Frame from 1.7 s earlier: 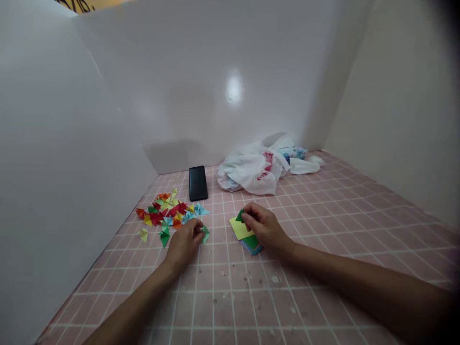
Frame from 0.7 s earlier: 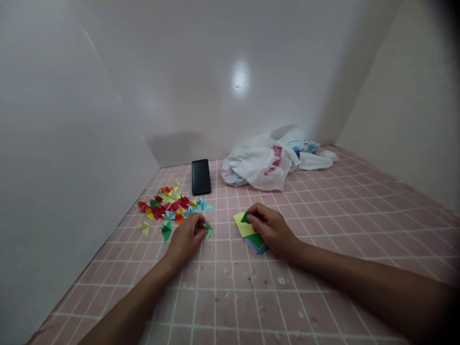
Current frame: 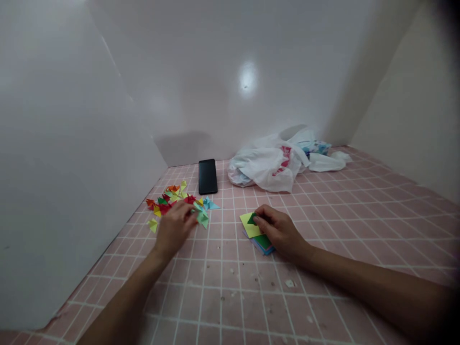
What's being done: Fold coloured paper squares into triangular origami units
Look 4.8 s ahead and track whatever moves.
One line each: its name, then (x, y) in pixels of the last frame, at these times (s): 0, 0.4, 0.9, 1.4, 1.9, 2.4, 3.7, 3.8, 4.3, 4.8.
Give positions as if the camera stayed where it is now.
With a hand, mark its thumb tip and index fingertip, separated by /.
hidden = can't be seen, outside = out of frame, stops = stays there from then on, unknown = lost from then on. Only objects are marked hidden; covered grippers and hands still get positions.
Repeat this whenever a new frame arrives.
dark green origami unit: (252, 219) (251, 219) (249, 223) (249, 225) (250, 223) (248, 224) (248, 230) (247, 230) (249, 234) (249, 235)
left hand: (194, 213)/(195, 216) (158, 219)/(160, 223) (215, 213)/(215, 215) (249, 220)/(246, 228) (251, 220)/(249, 222) (250, 224)/(246, 226) (245, 232)/(244, 227) (245, 232)/(244, 226) (246, 234)/(246, 233) (247, 234)/(247, 234)
right hand: (254, 219)/(256, 224) (253, 218)/(256, 224) (252, 223)/(253, 227) (253, 226)/(253, 232) (251, 220)/(252, 221) (248, 227)/(252, 228) (251, 233)/(254, 237) stops

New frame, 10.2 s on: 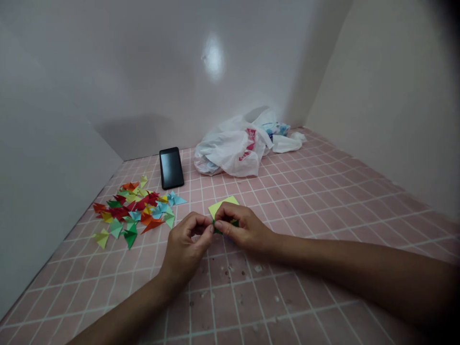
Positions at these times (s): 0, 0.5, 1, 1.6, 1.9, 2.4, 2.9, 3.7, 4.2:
dark green origami unit: (215, 227) (215, 229) (213, 228) (211, 221) stops
left hand: (212, 226)/(213, 230) (214, 226)/(212, 230) (213, 224)/(212, 229) (209, 221)/(205, 219) (211, 223)/(204, 218) (212, 223)/(209, 219) stops
right hand: (215, 224)/(220, 229) (216, 224)/(221, 233) (215, 227)/(220, 234) (215, 224)/(215, 223) (215, 225)/(218, 220) (215, 223)/(218, 219) (216, 223)/(218, 220) stops

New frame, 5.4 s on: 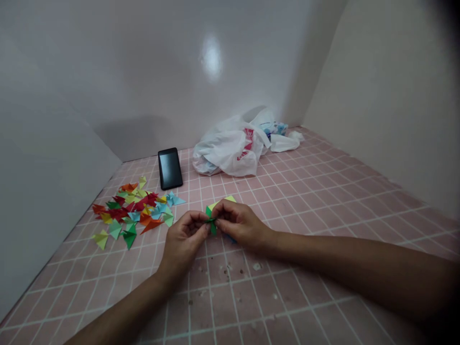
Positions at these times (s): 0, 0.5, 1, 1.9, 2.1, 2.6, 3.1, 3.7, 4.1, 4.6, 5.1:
left hand: (213, 225)/(209, 220) (213, 223)/(208, 220) (211, 221)/(209, 217) (211, 223)/(211, 218) (210, 224)/(208, 218) (209, 223)/(211, 216) (208, 219)/(211, 219) (208, 216)/(207, 225) (210, 218)/(209, 226) stops
right hand: (218, 225)/(214, 221) (214, 223)/(215, 220) (215, 223)/(216, 225) (218, 218)/(217, 223) (218, 216)/(217, 221) (219, 212)/(219, 218) (218, 216)/(216, 223) stops

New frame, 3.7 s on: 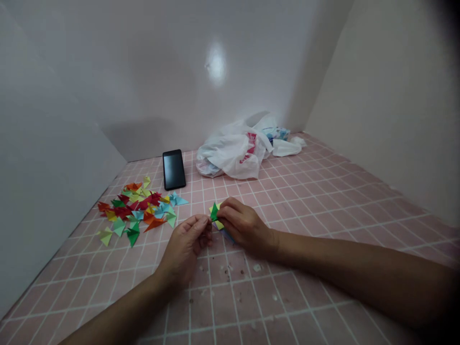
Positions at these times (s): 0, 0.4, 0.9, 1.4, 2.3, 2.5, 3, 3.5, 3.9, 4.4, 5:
dark green origami unit: (214, 213) (214, 213) (214, 214) (213, 215) (213, 219) (211, 219) (212, 219) (174, 234) (165, 241) (95, 237) (98, 226)
left hand: (212, 216)/(210, 224) (213, 218)/(211, 226) (213, 220)/(208, 226) (210, 220)/(207, 225) (218, 225)/(213, 220) (215, 223)/(212, 220) (213, 223)/(212, 220) (175, 234)/(174, 234) (163, 241)/(165, 239) (93, 238)/(96, 234) (97, 226)/(94, 220)

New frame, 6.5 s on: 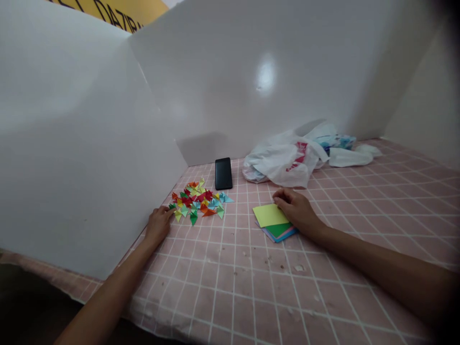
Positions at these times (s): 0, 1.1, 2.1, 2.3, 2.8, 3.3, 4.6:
dark green origami unit: hidden hidden (260, 211) (260, 209) (261, 206) (258, 209) (241, 205)
right hand: (275, 199)/(275, 201) (275, 199)/(273, 201) (261, 212)/(261, 213) (262, 212)/(261, 214) (264, 211)/(260, 217) (262, 214)/(259, 221) (261, 215)/(259, 208)

